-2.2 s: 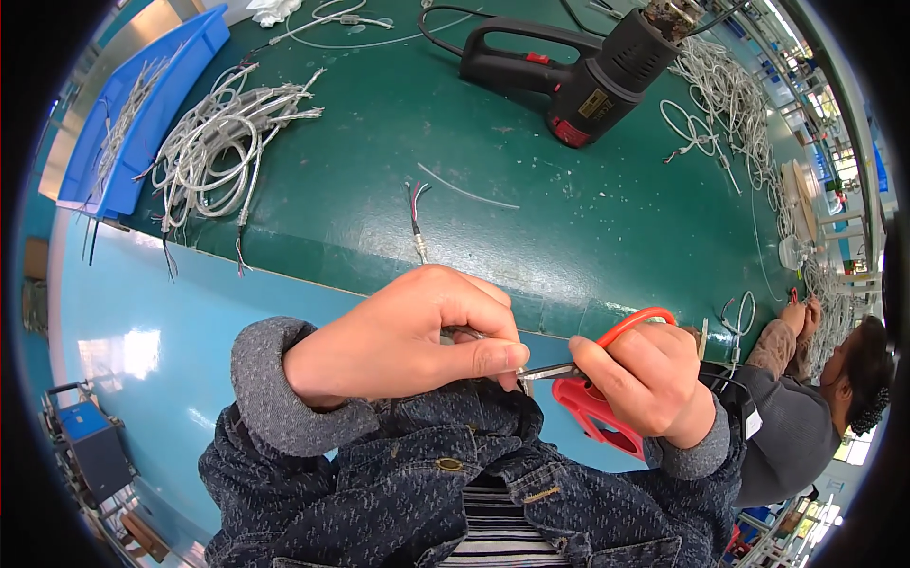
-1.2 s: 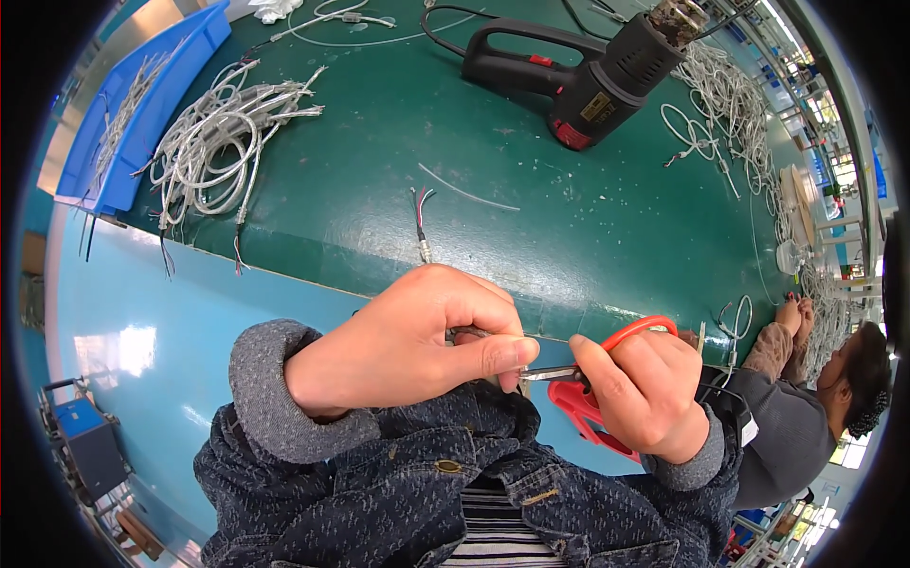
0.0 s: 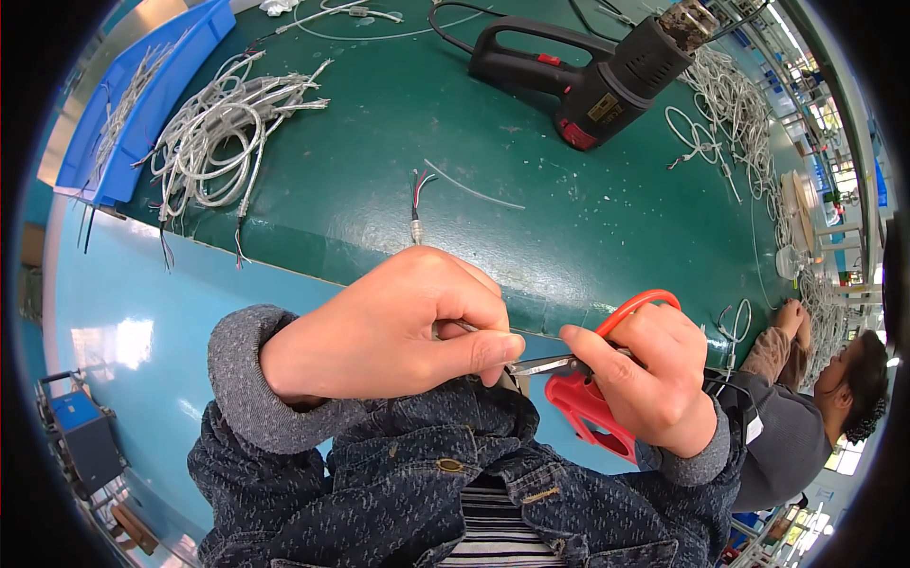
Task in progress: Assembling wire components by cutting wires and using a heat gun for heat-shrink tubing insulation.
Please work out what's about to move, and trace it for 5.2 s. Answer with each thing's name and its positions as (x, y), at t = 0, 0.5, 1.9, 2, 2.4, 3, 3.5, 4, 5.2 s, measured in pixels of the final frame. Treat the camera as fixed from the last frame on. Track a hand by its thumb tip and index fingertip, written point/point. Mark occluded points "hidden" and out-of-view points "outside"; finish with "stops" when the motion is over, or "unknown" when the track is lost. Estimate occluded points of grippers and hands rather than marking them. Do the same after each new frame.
red-handled scissors: (587, 369) (618, 332) (604, 273) (603, 271) (605, 261) (603, 263) (601, 261) (606, 256) (631, 252)
silver braided cable with connector: (461, 327) (521, 308) (525, 298) (524, 299) (511, 305) (511, 299) (474, 367) (473, 353) (522, 289)
left hand: (517, 359)/(489, 377) (522, 313)/(512, 312) (514, 306)/(500, 306) (514, 306)/(502, 308) (505, 321)/(506, 299) (495, 306)/(499, 290) (509, 297)/(505, 329) (496, 268)/(502, 335) (519, 274)/(524, 262)
right hand: (600, 367)/(577, 333) (571, 346)/(588, 283) (546, 285)/(569, 203) (548, 283)/(564, 202) (559, 271)/(567, 199) (560, 274)/(565, 203) (554, 270)/(565, 201) (562, 267)/(570, 199) (510, 313)/(514, 300)

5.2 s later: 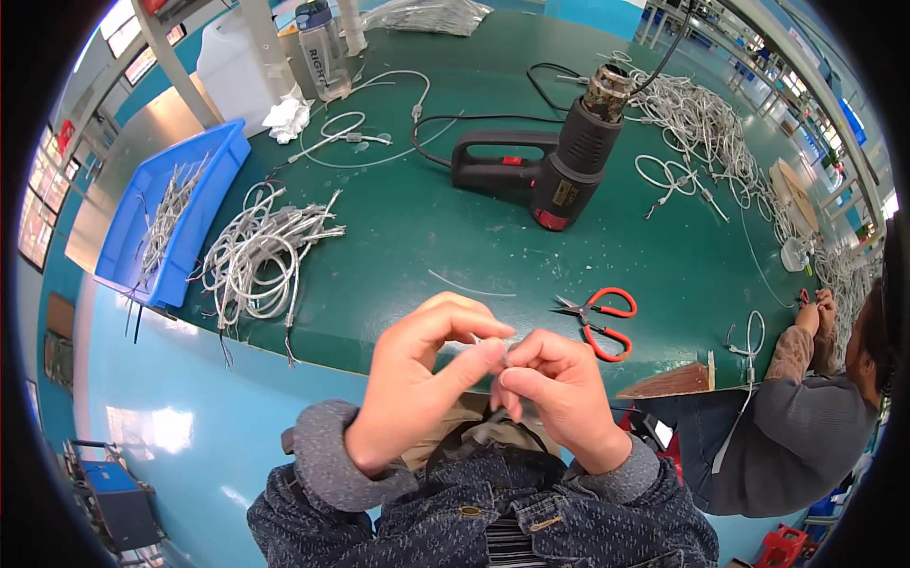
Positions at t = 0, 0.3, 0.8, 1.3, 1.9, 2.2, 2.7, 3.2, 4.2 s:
silver braided cable with connector: (500, 362) (509, 371) (506, 368) (515, 371) (517, 367) (517, 365) (511, 362) (510, 362) (524, 419)
left hand: (493, 353)/(496, 343) (475, 342)/(480, 338) (481, 355)/(480, 358) (502, 368)/(496, 373) (498, 369)/(494, 354) (497, 369)/(498, 352) (491, 369)/(490, 356) (489, 371)/(488, 355) (498, 387)/(488, 379)
right hand: (497, 381)/(499, 371) (506, 378)/(512, 377) (512, 377)/(507, 382) (520, 365)/(508, 380) (526, 363)/(506, 376) (524, 365)/(507, 376) (516, 369)/(514, 381) (512, 371)/(512, 377) (506, 392)/(504, 394)

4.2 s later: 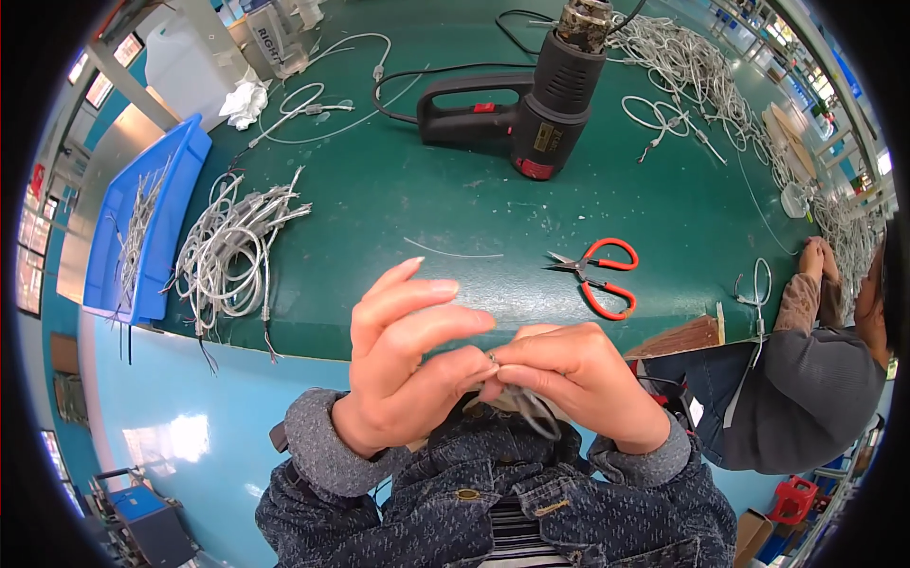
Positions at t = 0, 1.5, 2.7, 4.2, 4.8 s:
silver braided cable with connector: (523, 402) (506, 367) (524, 357) (518, 379) (522, 370)
left hand: (491, 367)/(478, 361) (497, 372)/(499, 358) (509, 359)/(506, 336) (510, 386)/(495, 369) (514, 376)/(501, 356)
right hand: (501, 371)/(499, 373) (507, 380)/(512, 381) (525, 345)/(508, 369) (515, 379)/(495, 392) (523, 368)/(508, 392)

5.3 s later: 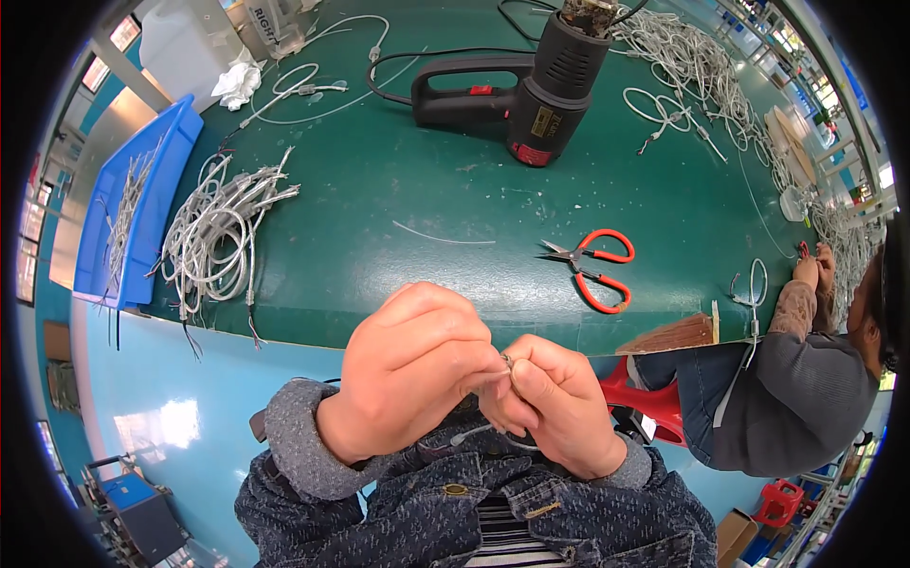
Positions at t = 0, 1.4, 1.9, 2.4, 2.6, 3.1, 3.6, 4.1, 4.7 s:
silver braided cable with connector: (509, 366) (515, 375) (512, 375) (521, 373) (518, 372) (506, 427) (515, 356) (513, 354) (505, 361)
left hand: (496, 378)/(493, 361) (492, 355)/(496, 346) (480, 361)/(487, 357) (488, 353)/(490, 351) (491, 353)/(493, 350) (492, 348)/(489, 337) (483, 348)/(487, 333) (491, 347)/(492, 331) (485, 357)/(482, 341)
right hand: (516, 359)/(497, 390) (524, 346)/(498, 391) (522, 346)/(499, 383) (521, 344)/(516, 384) (520, 343)/(512, 383) (509, 350)/(489, 377) (522, 332)/(500, 347) (518, 340)/(503, 357) (510, 349)/(500, 363)

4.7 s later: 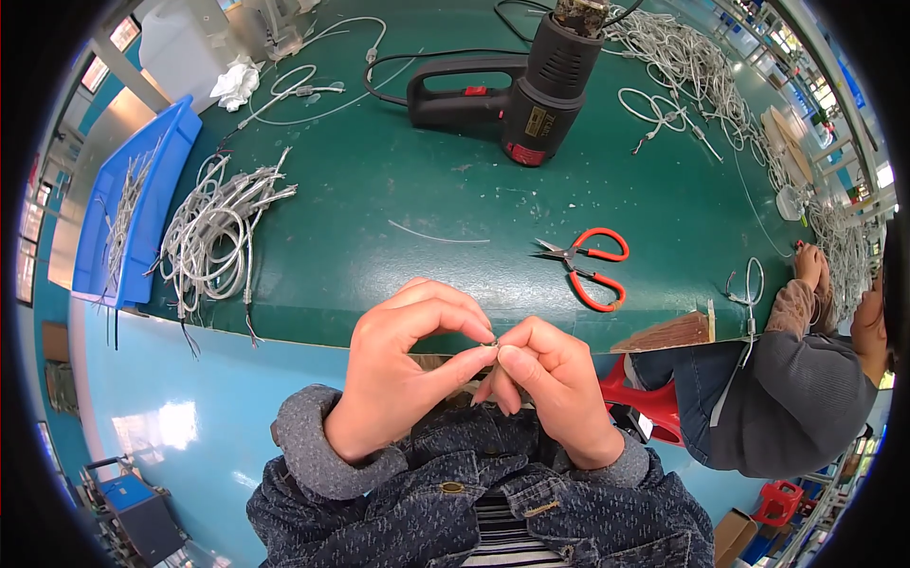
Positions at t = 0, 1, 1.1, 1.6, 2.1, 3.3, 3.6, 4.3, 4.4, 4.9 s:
silver braided cable with connector: (499, 358) (491, 377) (515, 410) (528, 394) (519, 396) (511, 418) (501, 375) (519, 413) (519, 413) (537, 431)
left hand: (479, 354)/(477, 338) (484, 378)/(472, 360) (486, 384)/(472, 365) (240, 357)/(222, 346) (478, 350)/(484, 322) (472, 351)/(476, 343) (475, 354)/(475, 348) (482, 360)/(472, 349) (482, 364)/(472, 352) (469, 382)/(454, 363)
right hand: (504, 346)/(494, 360) (499, 370)/(488, 381) (496, 375)/(481, 388) (529, 344)/(506, 365) (510, 344)/(492, 357) (501, 348)/(484, 375) (505, 347)/(488, 386) (500, 352)/(488, 375) (499, 355)/(487, 378) (484, 377)/(475, 394)

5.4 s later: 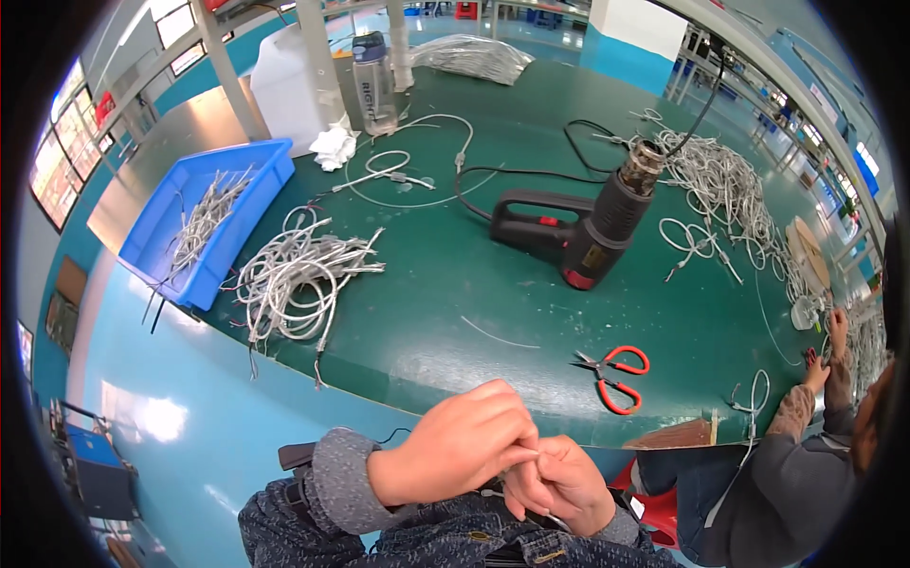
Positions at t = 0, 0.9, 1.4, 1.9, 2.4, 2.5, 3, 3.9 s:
silver braided cable with connector: (506, 486) (553, 489) (558, 485) (553, 480) (553, 479) (551, 479) (551, 455) (541, 481)
left hand: (528, 457)/(524, 441) (531, 457)/(532, 442) (534, 453)/(530, 436) (540, 455)/(528, 444) (539, 437)/(543, 421) stops
right hand: (547, 454)/(530, 484) (536, 446)/(520, 461) (537, 449)/(523, 458) (543, 447)/(533, 453) (557, 436)/(531, 448) (558, 433)/(530, 450) (558, 428)/(530, 450) (562, 421)/(550, 441)

